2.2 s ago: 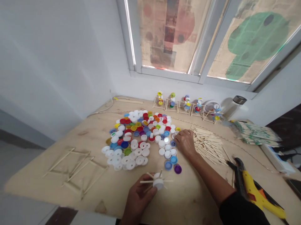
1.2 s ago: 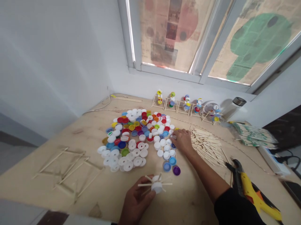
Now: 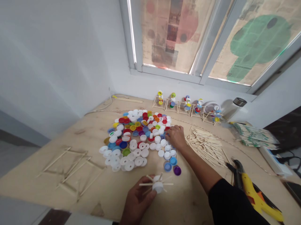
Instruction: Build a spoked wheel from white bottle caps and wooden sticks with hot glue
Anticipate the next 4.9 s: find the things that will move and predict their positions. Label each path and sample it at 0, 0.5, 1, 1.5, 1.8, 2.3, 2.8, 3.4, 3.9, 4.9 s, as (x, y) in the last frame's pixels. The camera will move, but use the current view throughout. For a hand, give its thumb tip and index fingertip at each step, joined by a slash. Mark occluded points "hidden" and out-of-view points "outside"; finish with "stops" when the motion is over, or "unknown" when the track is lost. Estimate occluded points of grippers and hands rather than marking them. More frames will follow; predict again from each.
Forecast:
red bottle cap: hidden hidden hidden (168, 129) (168, 129) (168, 128) (169, 130) (178, 153) (175, 155) hidden
translucent blue bottle cap: hidden hidden (166, 133) (169, 153) (168, 156) stops
right hand: (167, 135)/(167, 135) (164, 134)/(165, 129) (165, 133)/(167, 133) (172, 151)/(173, 151) (176, 141)/(175, 143) (168, 130)/(169, 126) (171, 133)/(170, 133) (180, 156)/(178, 156) (175, 157)/(174, 158) (154, 138)/(151, 136)

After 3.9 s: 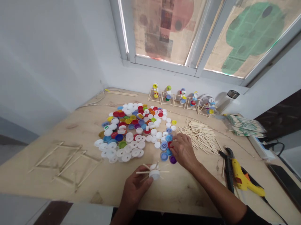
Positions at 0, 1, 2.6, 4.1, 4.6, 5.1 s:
orange bottle cap: hidden (152, 112) (152, 112) (139, 114) (144, 115) (150, 115)
right hand: (171, 147)/(170, 148) (149, 130)/(147, 129) (151, 124)/(151, 122) (138, 118)/(138, 113) unknown

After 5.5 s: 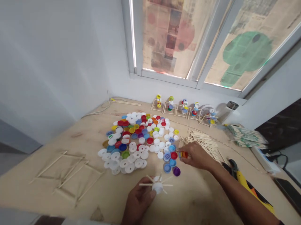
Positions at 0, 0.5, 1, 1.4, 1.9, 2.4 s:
orange bottle cap: (184, 154) (184, 160) (181, 158) stops
purple bottle cap: (176, 171) (176, 171) (176, 171) (176, 171) (177, 172) (171, 164)
right hand: (182, 158)/(178, 153) (183, 164)/(182, 160) (180, 165)/(178, 157) (183, 166)/(178, 157) (180, 186)/(176, 186) (172, 179)/(167, 172)

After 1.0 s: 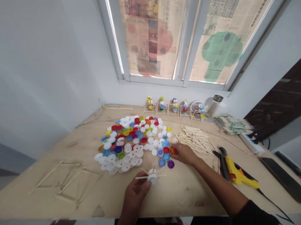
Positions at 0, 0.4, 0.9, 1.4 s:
purple bottle cap: (171, 164) (171, 164) (171, 164) (164, 158)
right hand: (174, 157)/(171, 151) (176, 158)/(171, 151) (173, 176)/(170, 176) (166, 171)/(161, 165)

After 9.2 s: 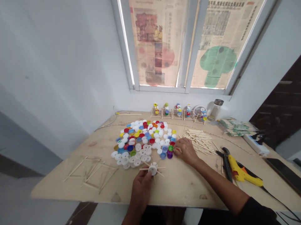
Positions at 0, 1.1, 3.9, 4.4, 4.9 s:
white cap wheel with stick spokes: (153, 169) (155, 170) (180, 170) (176, 170) (173, 169)
left hand: (152, 172)/(151, 168) (154, 173)/(152, 169) (165, 184)/(161, 175) (178, 173)/(176, 169) (174, 170)/(170, 172)
right hand: (175, 150)/(174, 150) (177, 179)/(174, 181) (181, 171)/(181, 168) (177, 172)/(175, 170) (249, 182)/(244, 172)

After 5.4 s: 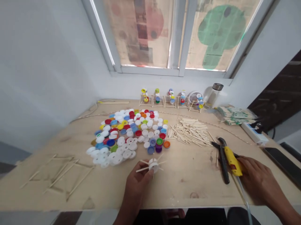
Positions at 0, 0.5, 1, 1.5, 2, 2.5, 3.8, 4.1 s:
yellow hot glue gun: (233, 162) (234, 160) (267, 145) (194, 173) (181, 175) (182, 175) (179, 175) (179, 176)
left hand: (155, 170)/(151, 168) (151, 168)/(149, 162) (152, 168)/(148, 163) (153, 170)/(149, 164) stops
right hand: (244, 171)/(238, 161) (243, 170)/(240, 160) (254, 152)/(251, 147) (190, 181)/(188, 178) (178, 183)/(177, 184) (178, 183)/(177, 178) (175, 181)/(176, 184) (176, 182)/(176, 184)

